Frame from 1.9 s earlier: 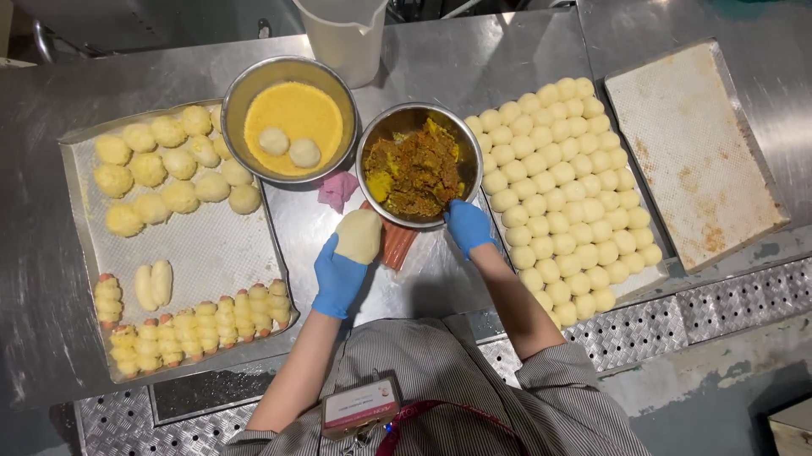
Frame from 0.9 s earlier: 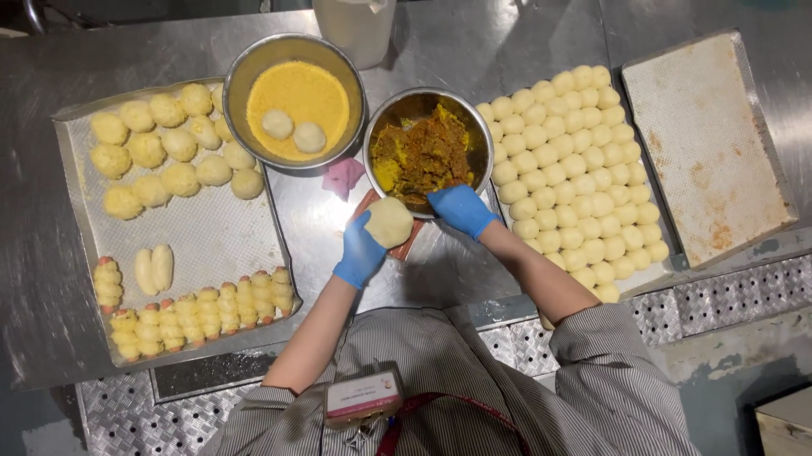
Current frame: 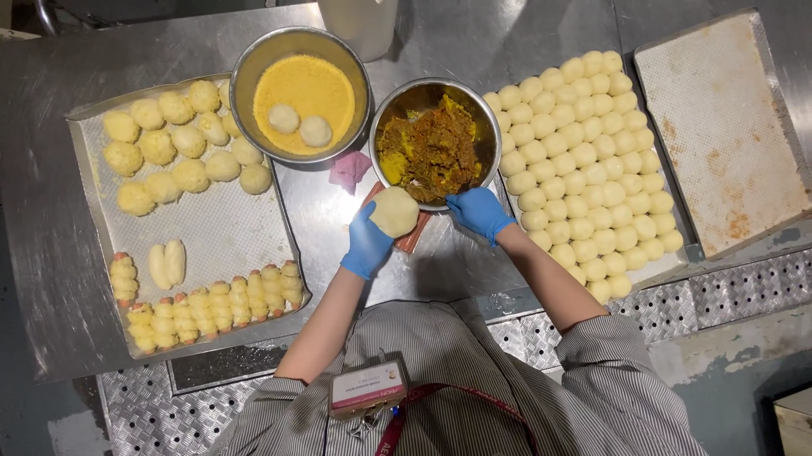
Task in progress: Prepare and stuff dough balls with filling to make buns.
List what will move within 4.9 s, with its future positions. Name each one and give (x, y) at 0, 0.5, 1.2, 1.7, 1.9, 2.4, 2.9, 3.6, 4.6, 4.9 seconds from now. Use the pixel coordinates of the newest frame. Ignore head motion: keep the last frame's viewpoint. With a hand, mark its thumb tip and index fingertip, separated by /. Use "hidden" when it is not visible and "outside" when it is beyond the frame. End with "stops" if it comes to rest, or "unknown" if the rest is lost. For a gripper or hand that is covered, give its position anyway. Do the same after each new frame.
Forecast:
dough piece for a stuffed bun: (395, 212) (389, 193) (391, 170) (383, 208) (384, 206) (376, 203) (390, 176) (369, 220) (384, 235) (390, 239)
metal spoon: (433, 199) (439, 188) (444, 172) (445, 194) (438, 201) (433, 191) (422, 181) (453, 200) stops
left hand: (372, 201)/(393, 190) (371, 184)/(386, 175) (370, 165)/(388, 150) (355, 195)/(381, 187) (356, 193)/(383, 186) (350, 191)/(374, 182) (364, 167)/(385, 152) (377, 230)/(368, 194) (381, 236)/(379, 210) (389, 241)/(385, 211)
right hand: (449, 205)/(450, 201) (457, 195)/(451, 192) (453, 197)/(452, 179) (451, 207)/(453, 206) (443, 214)/(447, 215) (454, 202)/(450, 201) (441, 213)/(439, 194) (408, 229)/(406, 217) (407, 232)/(398, 217) (408, 238)/(403, 216)

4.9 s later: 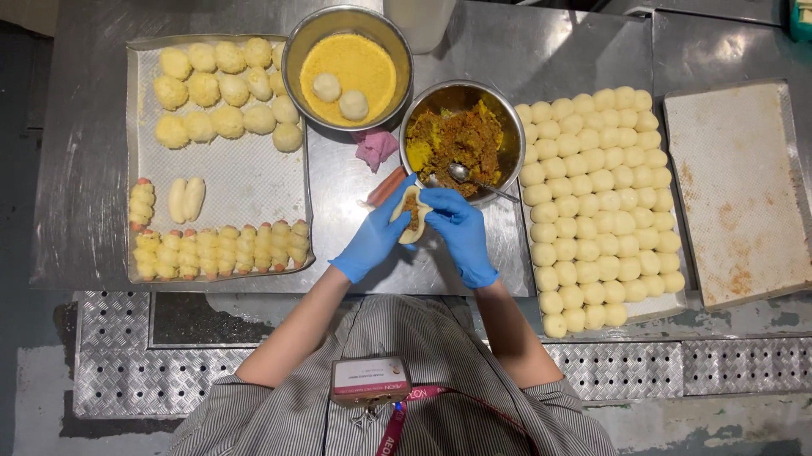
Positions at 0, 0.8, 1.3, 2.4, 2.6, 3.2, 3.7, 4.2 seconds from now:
dough piece for a stuffed bun: (410, 214) (406, 239) (410, 226) (423, 208) (419, 211) (428, 212) (430, 214) (407, 222)
left hand: (408, 216)/(409, 188) (405, 221)/(417, 207) (401, 229)/(402, 225) (410, 212)/(412, 206) (410, 207)/(410, 202) (420, 214)/(425, 202) (422, 216)/(428, 194) (407, 181)/(418, 199)
right hand: (427, 215)/(427, 193) (419, 236)/(414, 222) (412, 237)/(403, 221) (432, 216)/(433, 192) (426, 222)/(424, 208) (428, 214)/(437, 192) (426, 214)/(431, 196) (415, 223)/(411, 203)

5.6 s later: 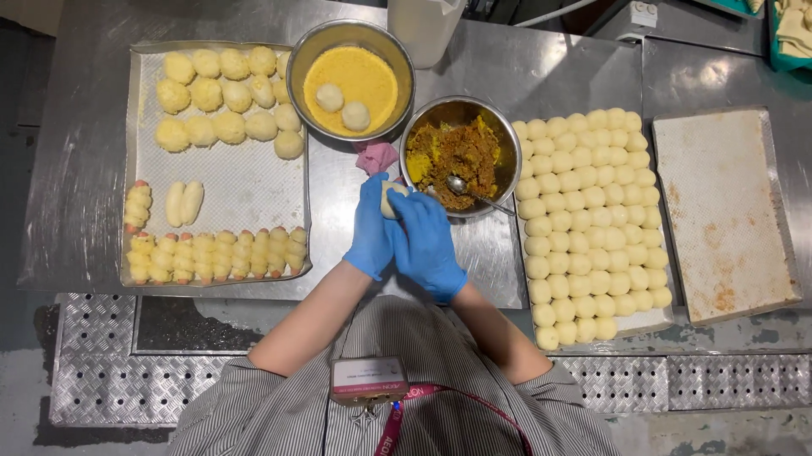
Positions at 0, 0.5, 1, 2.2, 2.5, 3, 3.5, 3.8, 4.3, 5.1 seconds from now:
dough piece for a stuffed bun: (393, 199) (393, 184) (391, 200) (366, 93) (378, 94) stops
plain dough ball: (624, 305) (624, 305) (624, 305) (624, 305) (624, 305) (624, 305) (629, 286) (580, 250) (364, 261) (364, 245)
plastic pack of sausages: (404, 197) (404, 197) (404, 197) (404, 197) (404, 197) (404, 197) (404, 197) (404, 197) (435, 197) (468, 236)
left hand: (373, 183)/(385, 182) (386, 174)/(387, 158) (381, 183)/(392, 172) (404, 103)/(389, 70) (419, 187)/(416, 184) (520, 227)/(531, 215) (549, 231)/(554, 210) (532, 239)/(533, 217) (360, 259)/(357, 250) (352, 265)/(361, 247)
right hand: (397, 222)/(396, 191) (397, 232)/(397, 200) (401, 210)/(398, 197) (453, 208)/(445, 204) (491, 242)/(482, 232) (650, 281)/(648, 286) (636, 277)/(630, 281) (575, 254)/(593, 246) (379, 246)/(378, 225) (380, 271)/(371, 254)

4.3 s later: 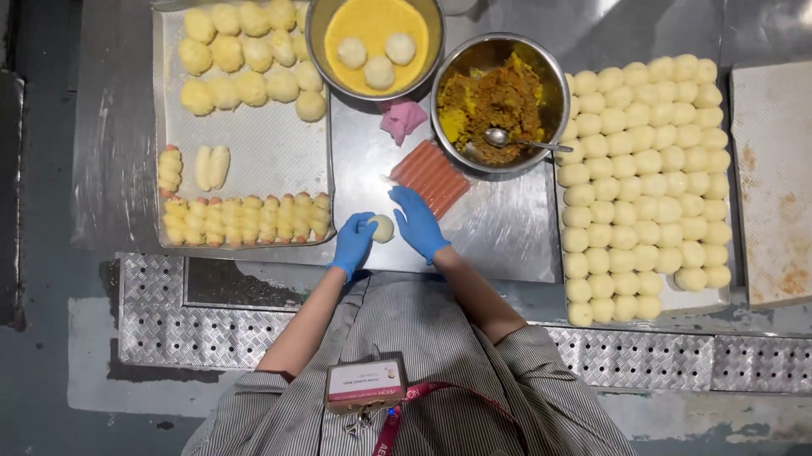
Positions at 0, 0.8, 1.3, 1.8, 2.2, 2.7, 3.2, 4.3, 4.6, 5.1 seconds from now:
plain dough ball: (379, 228) (377, 212) (374, 233) (375, 234) (374, 232) (378, 211) stops
plastic pack of sausages: (431, 179) (496, 213) stops
left hand: (375, 226)/(373, 216) (366, 233)/(374, 215) (376, 246)/(379, 215) (371, 239)/(380, 203) (367, 244)/(371, 207) (375, 247)/(374, 216) (371, 255)/(373, 225) (376, 238)/(376, 207) (372, 250)/(367, 211) (363, 260)/(370, 228)
right hand: (392, 214)/(391, 193) (394, 240)/(385, 222) (378, 243)/(375, 221) (382, 239)/(374, 211) (385, 237)/(371, 208) (370, 254)/(372, 219) (367, 263)/(378, 226) (382, 239)/(379, 212) (382, 250)/(387, 221) (373, 254)/(377, 225)

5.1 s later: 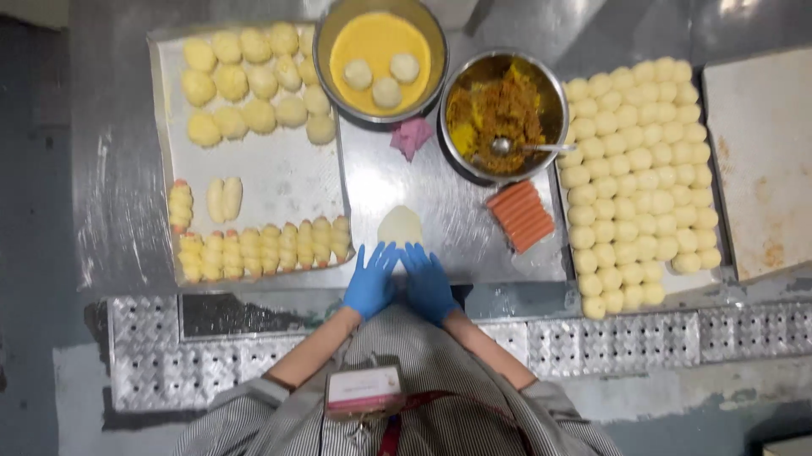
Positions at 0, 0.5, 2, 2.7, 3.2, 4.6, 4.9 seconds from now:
metal spoon: (527, 147) (527, 147) (527, 147) (527, 147) (527, 147) (516, 161) (527, 133)
plain dough ball: (401, 231) (386, 235) (517, 178) (553, 181) (569, 217) (442, 178) (447, 181)
left hand: (393, 281)/(398, 248) (379, 230)/(375, 215) (527, 163)/(522, 152) (543, 163)/(546, 163) (521, 154)/(544, 145) (431, 176)/(442, 163) (436, 174)/(449, 162)
right hand: (401, 274)/(402, 245) (381, 238)/(388, 207) (541, 161)/(529, 155) (607, 138)/(562, 150) (588, 203)/(599, 182) (522, 167)/(530, 170) (535, 145)/(536, 144)

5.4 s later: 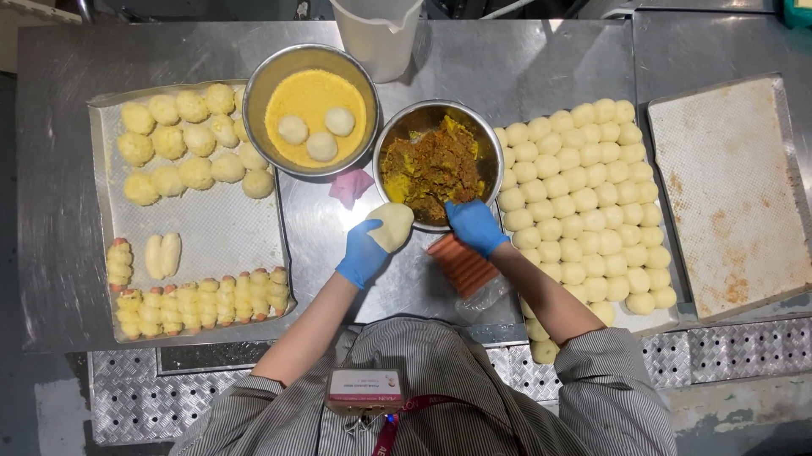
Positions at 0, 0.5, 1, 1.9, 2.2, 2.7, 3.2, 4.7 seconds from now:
metal spoon: (443, 199) (440, 199) (446, 202) (435, 212) (445, 216) (423, 199) (453, 226) (454, 232)
plain dough ball: (391, 227) (389, 223) (388, 222) (387, 223) (373, 223) (409, 186) (374, 214) (375, 202)
left hand: (377, 222)/(396, 206) (374, 220)/(393, 204) (372, 217)/(391, 205) (370, 218)/(392, 204) (359, 220)/(370, 208) (383, 176)/(410, 165) (352, 203)/(371, 190) (350, 190)/(372, 172)
right hand: (454, 215)/(454, 210) (452, 214)/(450, 210) (456, 212)/(460, 220) (444, 223)/(446, 221) (456, 216)/(455, 214) (443, 228)/(436, 207) (456, 230)/(456, 229) (459, 233)/(458, 230)

